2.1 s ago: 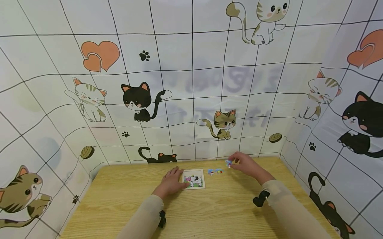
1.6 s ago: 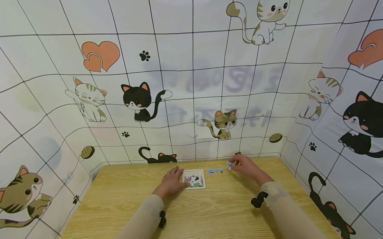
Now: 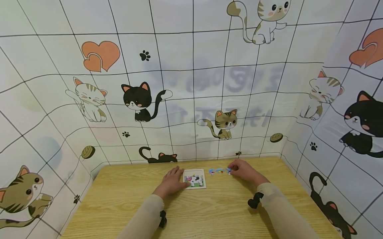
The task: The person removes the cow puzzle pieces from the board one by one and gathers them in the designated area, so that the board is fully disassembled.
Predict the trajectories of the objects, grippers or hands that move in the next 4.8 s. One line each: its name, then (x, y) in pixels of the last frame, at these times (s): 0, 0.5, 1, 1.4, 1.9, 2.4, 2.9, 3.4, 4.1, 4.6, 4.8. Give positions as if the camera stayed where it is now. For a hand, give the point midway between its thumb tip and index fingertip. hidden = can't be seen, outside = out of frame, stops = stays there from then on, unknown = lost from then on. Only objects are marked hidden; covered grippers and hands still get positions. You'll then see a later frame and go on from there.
right hand: (231, 171) (231, 171) (222, 169) (206, 172) (192, 176) (189, 178) (189, 179) (189, 179) (189, 178) (192, 175) (194, 174)

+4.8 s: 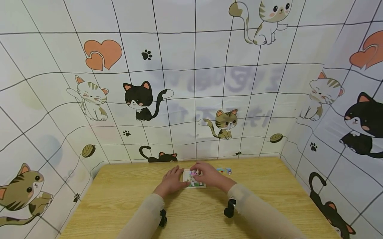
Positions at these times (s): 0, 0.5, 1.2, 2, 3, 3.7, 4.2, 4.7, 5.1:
pink cow-face puzzle piece: (193, 173) (199, 172) (207, 172) (213, 172) (213, 175) stops
right hand: (194, 174) (200, 173) (207, 173) (213, 173) (214, 176) stops

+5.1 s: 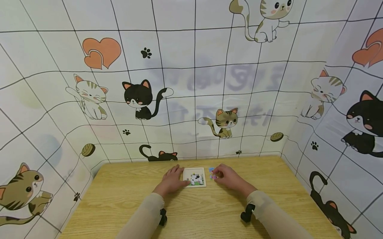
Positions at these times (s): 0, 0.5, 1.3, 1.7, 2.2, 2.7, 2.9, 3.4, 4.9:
white cow-body puzzle piece: (194, 177) (194, 177) (194, 177) (194, 177) (194, 177) (194, 177) (194, 176) (194, 176) (207, 173)
right hand: (216, 177) (209, 176) (194, 178) (194, 179) (194, 178) (194, 177) (196, 176) (195, 175) (209, 172)

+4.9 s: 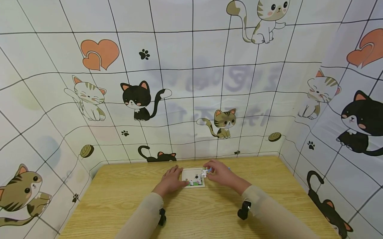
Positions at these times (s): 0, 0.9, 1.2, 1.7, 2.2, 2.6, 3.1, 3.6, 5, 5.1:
white cow-body puzzle piece: (205, 173) (214, 172) (216, 172) (219, 172) (221, 173) (221, 174) (221, 177) stops
right hand: (207, 172) (216, 171) (218, 171) (222, 171) (223, 172) (224, 174) stops

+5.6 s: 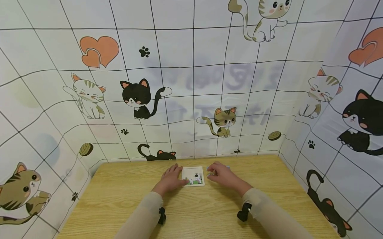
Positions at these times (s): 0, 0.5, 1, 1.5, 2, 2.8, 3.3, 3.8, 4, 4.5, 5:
black-spotted puzzle piece: (198, 175) (198, 175) (199, 175) (198, 175) (198, 175) (198, 175) (199, 174) (202, 171) (204, 169) (210, 168) (215, 167)
right hand: (210, 174) (201, 174) (197, 177) (198, 179) (198, 179) (200, 177) (201, 175) (205, 172) (206, 170) (212, 169) (217, 168)

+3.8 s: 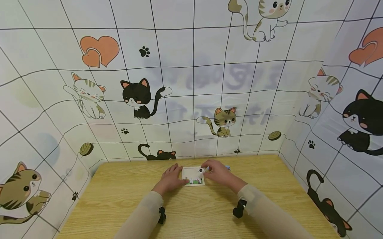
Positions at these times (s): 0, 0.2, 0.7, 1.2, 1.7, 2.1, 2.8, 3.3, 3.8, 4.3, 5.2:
black-spotted puzzle piece: (202, 171) (204, 169) (210, 168) (215, 167) (222, 168) (225, 170) (227, 172) (228, 175) stops
right hand: (205, 172) (206, 170) (212, 168) (217, 168) (225, 168) (228, 170) (230, 173) (231, 176) (231, 177) (231, 177) (212, 175)

